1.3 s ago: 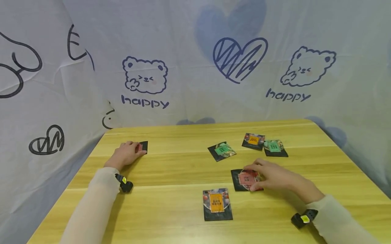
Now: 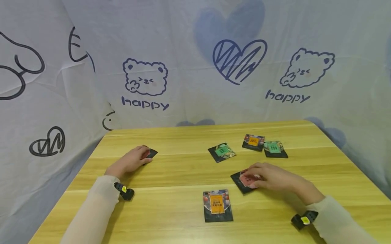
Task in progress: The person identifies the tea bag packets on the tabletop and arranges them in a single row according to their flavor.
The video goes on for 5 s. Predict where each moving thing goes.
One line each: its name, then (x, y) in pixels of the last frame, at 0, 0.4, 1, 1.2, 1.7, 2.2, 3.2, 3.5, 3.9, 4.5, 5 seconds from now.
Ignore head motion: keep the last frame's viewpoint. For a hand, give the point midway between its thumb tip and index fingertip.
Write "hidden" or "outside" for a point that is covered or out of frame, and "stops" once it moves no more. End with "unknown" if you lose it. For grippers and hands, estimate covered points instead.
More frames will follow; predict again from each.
red tea bag packet: (147, 154) (149, 157) (150, 164) (150, 166) (150, 168) (151, 170) (153, 173) stops
red tea bag packet: (246, 180) (249, 182) (252, 181) (252, 180) (252, 179) (252, 178) (252, 176) (248, 175) (244, 175) (234, 175) (223, 175)
left hand: (152, 152) (154, 155) (157, 162) (157, 166) (153, 163) (155, 166) (158, 170) stops
right hand: (242, 177) (244, 179) (243, 175) (243, 175) (243, 175) (242, 174) (239, 172) (236, 171) (232, 172) (224, 172) (214, 172)

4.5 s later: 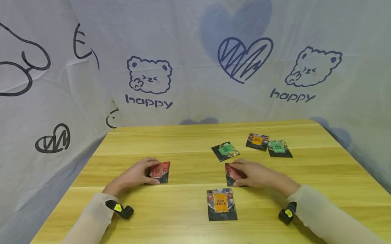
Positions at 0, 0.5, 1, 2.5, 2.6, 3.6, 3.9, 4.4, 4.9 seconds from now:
red tea bag packet: (238, 175) (227, 174) (217, 174) (190, 171) (189, 172) (181, 172) stops
right hand: (228, 171) (218, 171) (208, 171) (182, 168) unknown

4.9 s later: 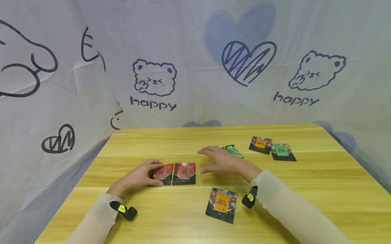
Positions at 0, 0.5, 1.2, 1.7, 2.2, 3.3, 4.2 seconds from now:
green tea bag packet: (230, 152) (230, 152) (230, 152) (227, 154) (226, 155) (223, 160) (219, 164)
right hand: (197, 159) (207, 154) (218, 150) (219, 151) (220, 153) (217, 157) (210, 161)

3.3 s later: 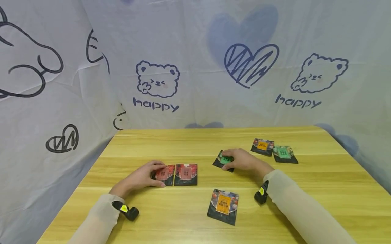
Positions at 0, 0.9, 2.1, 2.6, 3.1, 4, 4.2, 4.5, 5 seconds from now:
green tea bag packet: (225, 161) (221, 165) (212, 173) stops
right hand: (219, 159) (212, 163) (203, 172) (201, 172) (200, 173) (203, 169) (208, 166) (215, 163) (231, 160)

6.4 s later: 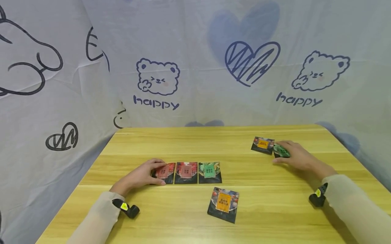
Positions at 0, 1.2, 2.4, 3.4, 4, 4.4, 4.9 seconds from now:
green tea bag packet: (284, 152) (285, 153) (289, 162) (277, 169) (269, 170) (260, 172) (251, 172)
right hand: (269, 150) (271, 150) (276, 158) (265, 166) (256, 167) (248, 168) (239, 168)

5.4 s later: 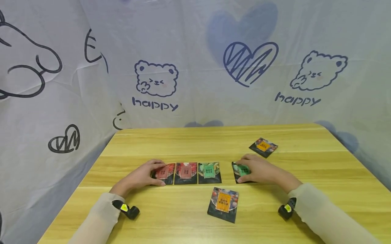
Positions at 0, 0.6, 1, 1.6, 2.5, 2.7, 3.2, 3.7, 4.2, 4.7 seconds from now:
green tea bag packet: (244, 172) (236, 172) (234, 171) stops
right hand: (232, 169) (223, 169) (221, 169) (220, 169) (221, 171) (220, 175) (218, 185) (216, 194) (214, 199) (217, 200)

